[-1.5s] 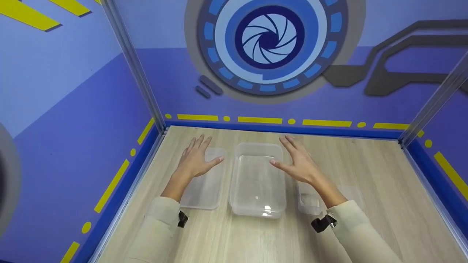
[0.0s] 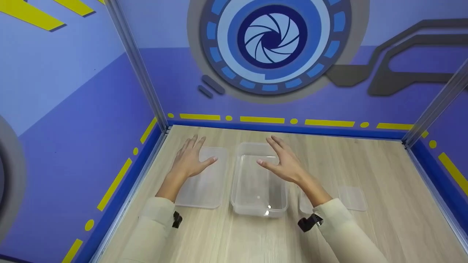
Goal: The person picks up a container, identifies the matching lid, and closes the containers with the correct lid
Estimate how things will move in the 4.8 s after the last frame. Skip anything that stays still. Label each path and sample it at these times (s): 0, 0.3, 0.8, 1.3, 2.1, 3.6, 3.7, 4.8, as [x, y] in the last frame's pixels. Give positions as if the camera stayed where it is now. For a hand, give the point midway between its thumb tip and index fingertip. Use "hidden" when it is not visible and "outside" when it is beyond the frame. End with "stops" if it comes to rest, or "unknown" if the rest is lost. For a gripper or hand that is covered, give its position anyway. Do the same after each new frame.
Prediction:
right hand: [265, 152] [261, 152] [254, 152] unknown

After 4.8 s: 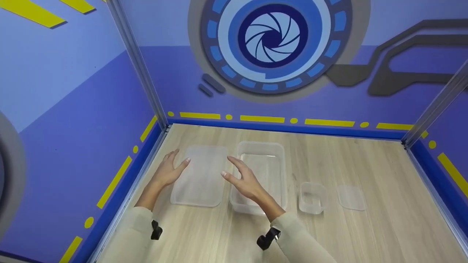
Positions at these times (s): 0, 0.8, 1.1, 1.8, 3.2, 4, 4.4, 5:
right hand: [228, 167] [221, 174] [220, 177] [215, 176] [211, 185] [211, 191] stops

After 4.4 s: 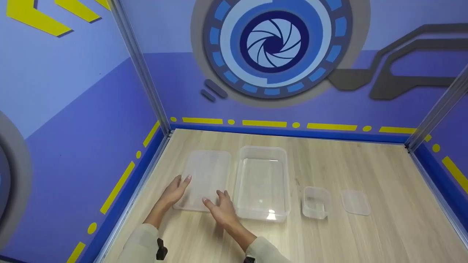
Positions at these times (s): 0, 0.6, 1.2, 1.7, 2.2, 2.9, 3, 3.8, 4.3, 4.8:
large translucent rectangular lid: [204, 180] [203, 181] [199, 184] [198, 181] [199, 176] [200, 173] [200, 172] [206, 168] [210, 165] [216, 163]
left hand: [187, 178] [185, 178] [179, 178] [179, 178] [179, 173] [180, 172] [181, 172] [187, 170] [191, 167] [196, 164]
right hand: [214, 196] [214, 198] [210, 201] [210, 199] [212, 197] [216, 193] [217, 193] [227, 186] [231, 183] [238, 180]

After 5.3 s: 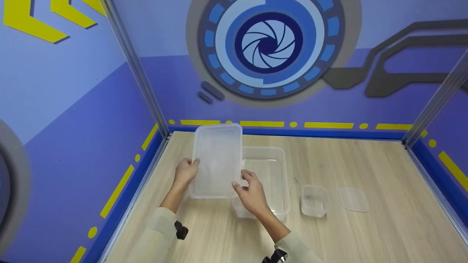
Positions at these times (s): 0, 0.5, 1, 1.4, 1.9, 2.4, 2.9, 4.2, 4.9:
large translucent rectangular lid: [217, 161] [223, 157] [226, 157] [229, 158] [235, 159] [240, 160] [247, 163] [259, 169] [260, 170]
left hand: [198, 163] [202, 159] [202, 160] [205, 162] [210, 163] [217, 164] [223, 167] [234, 174] [235, 173]
right hand: [239, 179] [249, 177] [253, 175] [258, 173] [265, 172] [272, 173] [278, 173] [290, 181] [290, 179]

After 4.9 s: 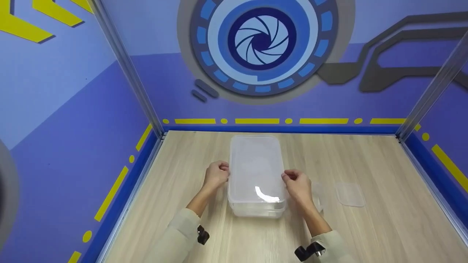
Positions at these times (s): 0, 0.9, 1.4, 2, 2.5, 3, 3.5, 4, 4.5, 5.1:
large translucent rectangular lid: [257, 168] [257, 162] [257, 160] [257, 160] [258, 158] [258, 158] [258, 157] stops
left hand: [231, 171] [233, 167] [233, 165] [232, 166] [233, 165] stops
right hand: [286, 176] [288, 171] [288, 170] stops

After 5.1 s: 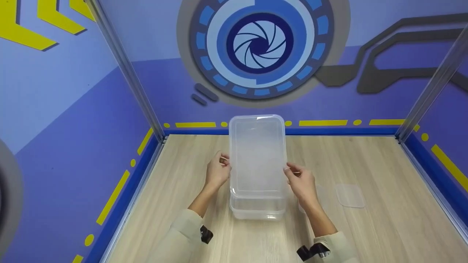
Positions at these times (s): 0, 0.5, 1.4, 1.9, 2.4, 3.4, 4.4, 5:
large translucent rectangular lid: [258, 156] [257, 155] [257, 154] [258, 153] [258, 153] [260, 150] stops
left hand: [231, 164] [231, 164] [232, 161] [232, 160] [232, 160] [233, 158] [233, 156] [234, 154]

